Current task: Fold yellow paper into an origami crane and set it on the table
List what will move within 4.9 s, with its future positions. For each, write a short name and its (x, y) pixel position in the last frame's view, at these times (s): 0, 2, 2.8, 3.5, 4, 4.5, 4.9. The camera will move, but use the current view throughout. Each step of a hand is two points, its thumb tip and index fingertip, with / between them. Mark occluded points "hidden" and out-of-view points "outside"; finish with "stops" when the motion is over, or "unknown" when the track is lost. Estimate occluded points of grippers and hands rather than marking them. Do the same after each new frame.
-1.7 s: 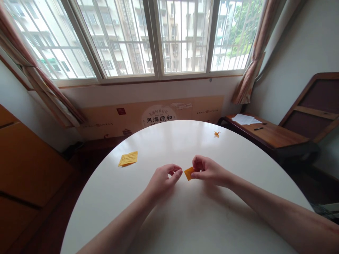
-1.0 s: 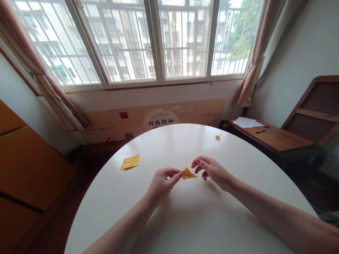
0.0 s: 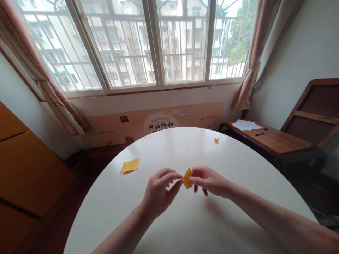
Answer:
small folded yellow paper: (187, 179) (183, 173) (189, 166) (189, 167) (185, 175) (184, 178) (186, 175)
left hand: (180, 181)/(182, 179) (164, 164)/(162, 165) (162, 171)/(167, 170) (163, 176)/(169, 172) (170, 180)/(177, 177) (172, 174)/(183, 172) (178, 177)/(189, 172)
right hand: (188, 181)/(188, 183) (186, 176)/(187, 176) (193, 166)/(191, 168) (193, 168)/(192, 170) (188, 176)/(191, 183) (189, 165)/(196, 172) (192, 166)/(193, 169)

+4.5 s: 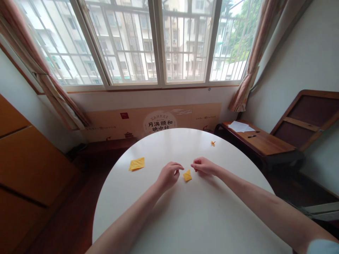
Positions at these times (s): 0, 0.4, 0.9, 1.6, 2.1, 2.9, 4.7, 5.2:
small folded yellow paper: (187, 176) (188, 174) (190, 174) (191, 175) (192, 176) (192, 180) stops
left hand: (176, 172)/(186, 171) (182, 175)/(191, 171) (187, 178)/(194, 176) (187, 183)/(195, 177) (188, 187)/(195, 182) (190, 189)/(196, 187) stops
right hand: (191, 166)/(196, 171) (193, 166)/(193, 168) (196, 176)/(192, 175) (195, 177)/(193, 178) (195, 178)/(194, 181) stops

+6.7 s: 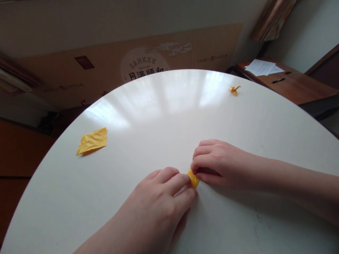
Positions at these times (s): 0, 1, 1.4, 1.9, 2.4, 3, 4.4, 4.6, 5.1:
small folded yellow paper: (193, 179) (192, 173) (186, 168) (185, 168) (187, 170) (186, 170) (188, 170) (191, 169) (189, 175)
left hand: (188, 204)/(196, 204) (186, 208)/(202, 191) (192, 209)/(195, 179) (186, 207)/(195, 183) (190, 211)/(195, 184) (189, 211)/(197, 183) (192, 216)/(195, 189) (190, 208)/(193, 198) (158, 154)/(165, 149)
right hand: (197, 174)/(201, 179) (194, 163)/(198, 164) (200, 171)/(196, 175) (196, 175)/(191, 178) (193, 166)/(192, 173) (200, 170)/(202, 176) (197, 152)/(186, 152) (198, 148)/(187, 148) (198, 149)/(189, 149)

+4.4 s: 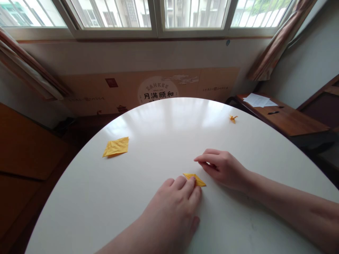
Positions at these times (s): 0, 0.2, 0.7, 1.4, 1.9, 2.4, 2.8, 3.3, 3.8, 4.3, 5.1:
small folded yellow paper: (195, 180) (198, 179) (197, 184) (197, 184) (197, 184) (199, 187) (202, 183) (204, 184) (198, 171) (208, 177) (208, 185)
left hand: (199, 217)/(202, 195) (197, 209)/(200, 202) (174, 162)/(179, 159) (176, 161)/(180, 163) (176, 179)/(185, 173) (176, 177)/(181, 173) (179, 181)/(185, 178) (196, 189)/(199, 183) (200, 182)/(195, 180) (216, 196)/(208, 193) (208, 200)/(211, 202)
right hand: (204, 165)/(195, 164) (205, 161)/(196, 160) (205, 161)/(197, 161) (207, 179)/(197, 175) (209, 185)/(195, 184) (205, 193)/(203, 194) (206, 191)/(199, 183) (205, 191)/(209, 193) (209, 196)/(200, 171) (214, 188)/(208, 189) (215, 200)/(207, 201)

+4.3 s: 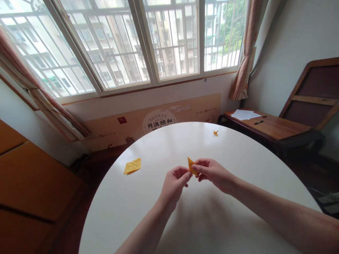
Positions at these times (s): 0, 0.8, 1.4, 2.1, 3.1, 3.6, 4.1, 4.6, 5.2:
small folded yellow paper: (193, 167) (192, 170) (188, 168) (202, 194) (199, 192) stops
left hand: (194, 172)/(193, 175) (190, 174)/(191, 175) (190, 170)/(183, 163) (195, 199)/(205, 211) (194, 202)/(200, 201) (194, 204)/(202, 198) (195, 204)/(203, 197) stops
right hand: (192, 167)/(192, 172) (191, 171)/(191, 177) (190, 177)/(189, 177) (207, 194)/(208, 197) (204, 187)/(201, 188) (202, 185)/(200, 187) (203, 182)/(198, 185) (201, 184)/(198, 186) (200, 181)/(195, 179)

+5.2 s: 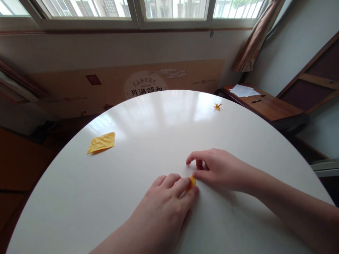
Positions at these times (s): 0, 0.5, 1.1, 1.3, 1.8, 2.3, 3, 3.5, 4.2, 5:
small folded yellow paper: (192, 182) (193, 180) (193, 180) (193, 180) (193, 182) (191, 187) (189, 190) (192, 154) (188, 151) (183, 156)
left hand: (190, 207)/(200, 196) (186, 213)/(200, 196) (188, 216)/(197, 196) (188, 218)/(199, 198) (188, 217)/(200, 199) (182, 195)/(185, 199) (155, 151)/(155, 154) (154, 149)/(155, 156) (166, 156)/(170, 154) (179, 164)/(186, 162)
right hand: (197, 172)/(189, 168) (197, 169)/(185, 158) (197, 182)/(182, 162) (196, 181)/(182, 158) (196, 173)/(182, 154) (196, 173)/(187, 169) (200, 193)/(198, 188) (196, 167)/(197, 161) (189, 158)/(187, 157) (183, 166)/(177, 165)

